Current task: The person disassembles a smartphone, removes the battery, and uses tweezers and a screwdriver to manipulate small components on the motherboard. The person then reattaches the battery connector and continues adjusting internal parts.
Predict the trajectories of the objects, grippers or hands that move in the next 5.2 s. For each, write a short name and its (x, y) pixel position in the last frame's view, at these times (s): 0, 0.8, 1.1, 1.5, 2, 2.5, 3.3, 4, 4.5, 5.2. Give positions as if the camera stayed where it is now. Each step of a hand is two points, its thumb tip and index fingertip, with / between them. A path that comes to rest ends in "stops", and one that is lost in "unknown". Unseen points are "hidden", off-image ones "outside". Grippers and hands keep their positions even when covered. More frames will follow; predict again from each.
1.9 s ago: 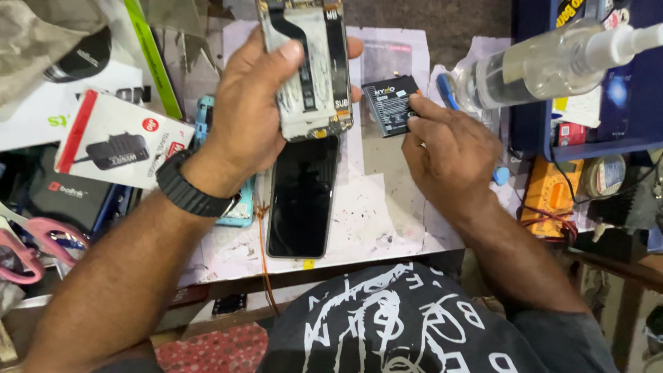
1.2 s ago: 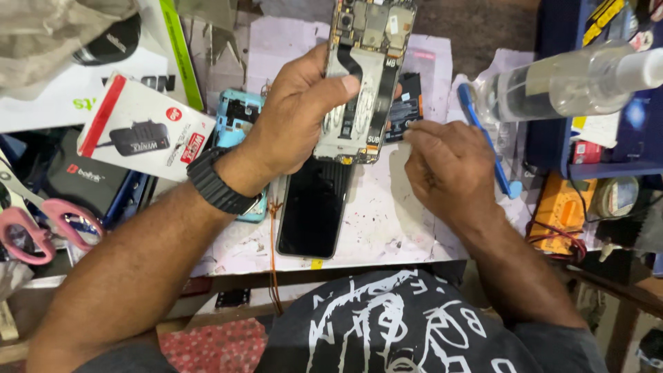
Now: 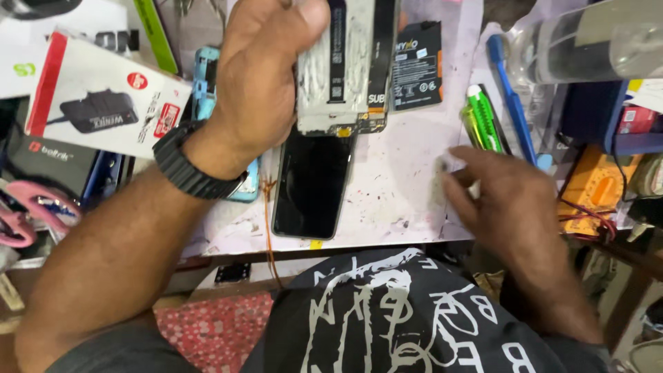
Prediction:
opened smartphone chassis with motherboard: (345, 44) (370, 51) (387, 60) (389, 60) (400, 70) (404, 179) (394, 184) stops
left hand: (313, 6)/(358, 23) (338, 37)/(365, 46) (363, 55)/(391, 40) (372, 74)/(395, 38) (379, 92)/(392, 74) (308, 16)/(290, 23) (317, 1)/(301, 8) (315, 0)/(302, 6) unknown
right hand: (441, 176)/(447, 153) (405, 165)/(402, 153) (425, 148)/(418, 105) (401, 141)/(401, 117) (429, 106)/(416, 92) (443, 200)/(435, 190) (377, 191)/(384, 181) (246, 141)/(236, 130) (235, 147)/(224, 134) (453, 149)/(452, 134)

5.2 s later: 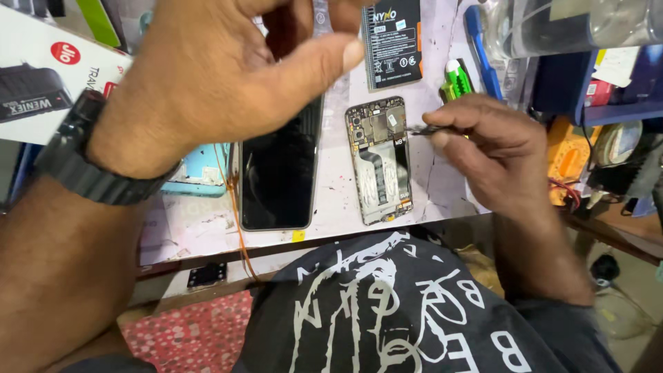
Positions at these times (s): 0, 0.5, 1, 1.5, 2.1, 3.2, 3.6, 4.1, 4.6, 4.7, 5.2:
opened smartphone chassis with motherboard: (380, 161) (380, 161) (380, 161) (380, 161) (380, 161) (380, 161) (381, 181) (373, 189) (349, 174) (349, 171) (358, 181)
small black plastic bracket: (430, 130) (371, 116) (377, 116) (374, 119) (377, 120) (381, 120) (378, 132) (371, 139) (355, 126) (356, 121) (363, 130)
left hand: (342, 49)/(331, 47) (332, 96)/(352, 81) (349, 126)/(348, 124) (349, 134)/(350, 131) (349, 132)/(351, 131) (352, 136)/(351, 135) (361, 121)/(340, 118) (340, 81)/(343, 77) (338, 245)/(334, 238) (334, 240)/(331, 233) (336, 238)/(336, 233)
right hand: (435, 132)/(434, 116) (396, 121)/(387, 111) (395, 117)/(381, 108) (383, 117)/(379, 105) (394, 121)/(379, 112) (391, 135)/(385, 108) (380, 172)/(384, 116) (378, 178)/(377, 129) (358, 163)/(364, 115) (357, 162)/(366, 114) (354, 154)/(369, 122)

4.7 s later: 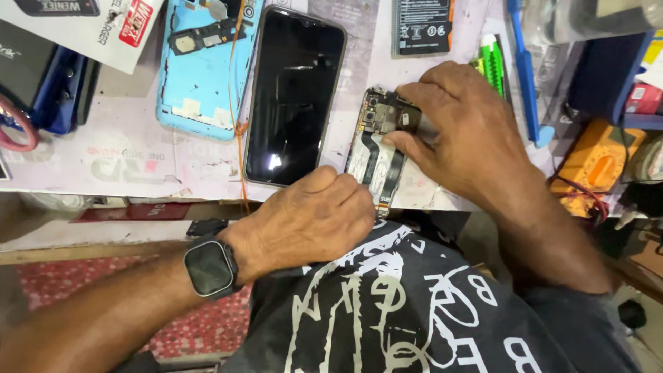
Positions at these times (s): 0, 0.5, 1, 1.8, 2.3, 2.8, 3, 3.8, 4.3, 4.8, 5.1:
opened smartphone chassis with motherboard: (380, 151) (391, 162) (395, 168) (456, 140) (442, 138) (451, 127) (454, 126) (440, 130) (447, 130) (446, 134) (448, 138)
small black plastic bracket: (394, 98) (400, 110) (426, 116) (475, 90) (461, 87) (476, 77) (478, 77) (463, 78) (464, 75) (453, 79) (455, 82)
left hand: (354, 221)/(352, 213) (356, 220)/(357, 215) (364, 225)/(360, 224) (444, 116)/(471, 70) (442, 114)/(455, 90) (434, 102)/(449, 77) (436, 102)/(459, 74) (437, 103)/(456, 73) (436, 105)/(456, 82) (436, 104)/(450, 86) (443, 88)/(442, 85)
right hand: (388, 144)/(407, 92) (387, 135)/(408, 102) (435, 129)/(428, 112) (479, 116)/(489, 84) (478, 102)/(494, 84) (517, 88)/(534, 81) (505, 97)/(530, 77) (490, 101)/(506, 84) (484, 91)/(497, 69) (480, 91)/(487, 66) (475, 98)/(486, 69)

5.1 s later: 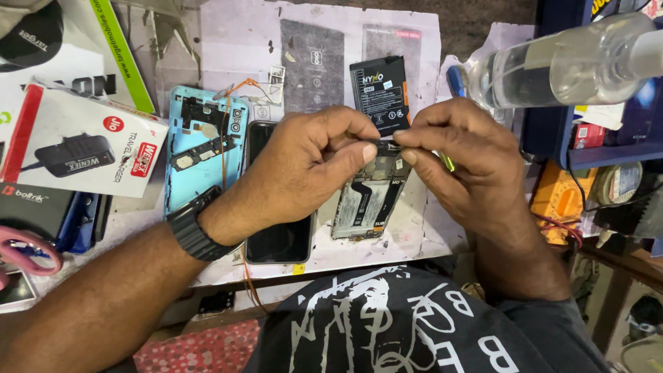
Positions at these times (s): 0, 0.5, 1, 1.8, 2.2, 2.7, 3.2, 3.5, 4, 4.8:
opened smartphone chassis with motherboard: (371, 192) (380, 195) (384, 201) (384, 203) (402, 204) (403, 206) (403, 208) (402, 210) (409, 210) (377, 210)
small black plastic bracket: (383, 145) (396, 160) (401, 171) (400, 177) (411, 189) (412, 194) (408, 199) (407, 202) (412, 203) (394, 161)
left hand: (372, 152)/(374, 149) (381, 171)/(385, 160) (388, 181)/(393, 171) (385, 188)/(392, 173) (395, 207)/(401, 185) (397, 215)/(405, 191) (386, 211)/(403, 194) (387, 214)/(403, 197) (387, 216)/(403, 193) (380, 170)/(383, 155)
right hand: (405, 153)/(402, 134) (411, 175)/(409, 152) (411, 183)/(407, 164) (403, 202)/(398, 178) (412, 201)/(413, 176) (414, 202)/(420, 181) (413, 204)/(419, 184) (414, 207)/(419, 187) (410, 210)/(420, 186) (415, 178)/(406, 136)

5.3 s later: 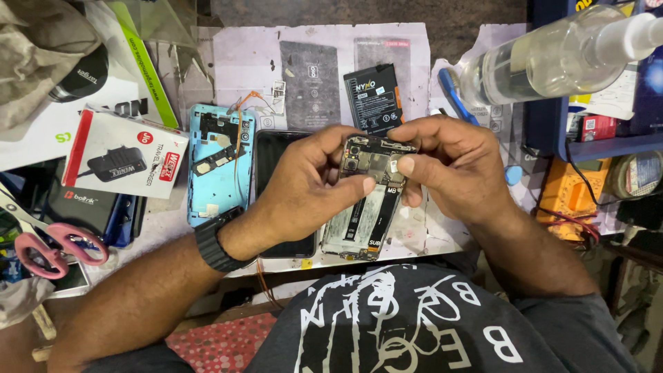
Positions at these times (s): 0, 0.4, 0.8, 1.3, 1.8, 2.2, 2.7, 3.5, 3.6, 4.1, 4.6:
opened smartphone chassis with motherboard: (369, 197) (359, 200) (359, 204) (357, 204) (371, 201) (376, 197) (373, 198) (373, 201) stops
small black plastic bracket: (381, 145) (375, 147) (374, 153) (377, 155) (406, 143) (399, 153) (392, 156) (390, 159) stops
left hand: (369, 180)/(374, 149) (369, 180)/(374, 158) (371, 186)/(366, 180) (371, 189)/(368, 180) (374, 196)/(380, 172) (376, 198)/(386, 170) (374, 198)/(385, 169) (374, 202)/(386, 177) stops
right hand: (408, 164)/(395, 138) (396, 161)/(392, 130) (385, 160)/(385, 147) (395, 159)/(399, 148) (413, 173)/(405, 155) (407, 180)/(402, 162) (399, 171)/(397, 167) (402, 171)/(394, 170) (401, 173)/(394, 170) (398, 184)/(395, 176) (397, 183)/(394, 172)

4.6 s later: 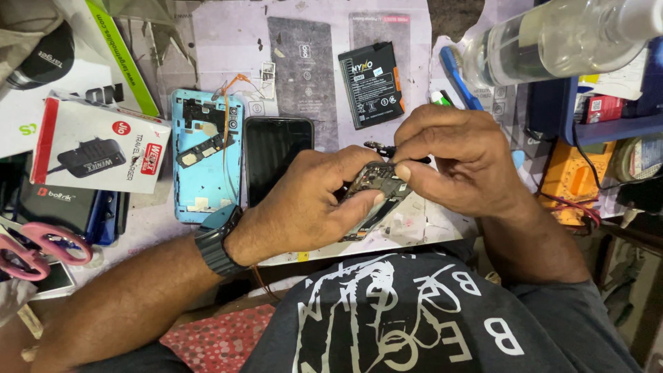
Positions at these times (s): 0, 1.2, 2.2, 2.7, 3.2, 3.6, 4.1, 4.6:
opened smartphone chassis with motherboard: (373, 199) (372, 200) (373, 201) (373, 201) (370, 201) (367, 189) (364, 175) (364, 177)
small black plastic bracket: (394, 152) (391, 154) (392, 157) (391, 156) (392, 154) (433, 157) (410, 184) (410, 184)
left hand: (377, 199)/(387, 172) (377, 198)/(384, 176) (376, 201)/(383, 179) (377, 201)/(378, 180) (377, 198)/(382, 178) (367, 177)/(373, 141) (363, 151)/(367, 110) (364, 149)/(366, 117)
right hand: (401, 173)/(398, 162) (401, 170)/(398, 163) (406, 176)/(396, 164) (405, 180)/(396, 166) (398, 174)/(391, 159) (449, 174)/(445, 154) (481, 161)/(486, 144) (474, 161)/(485, 138)

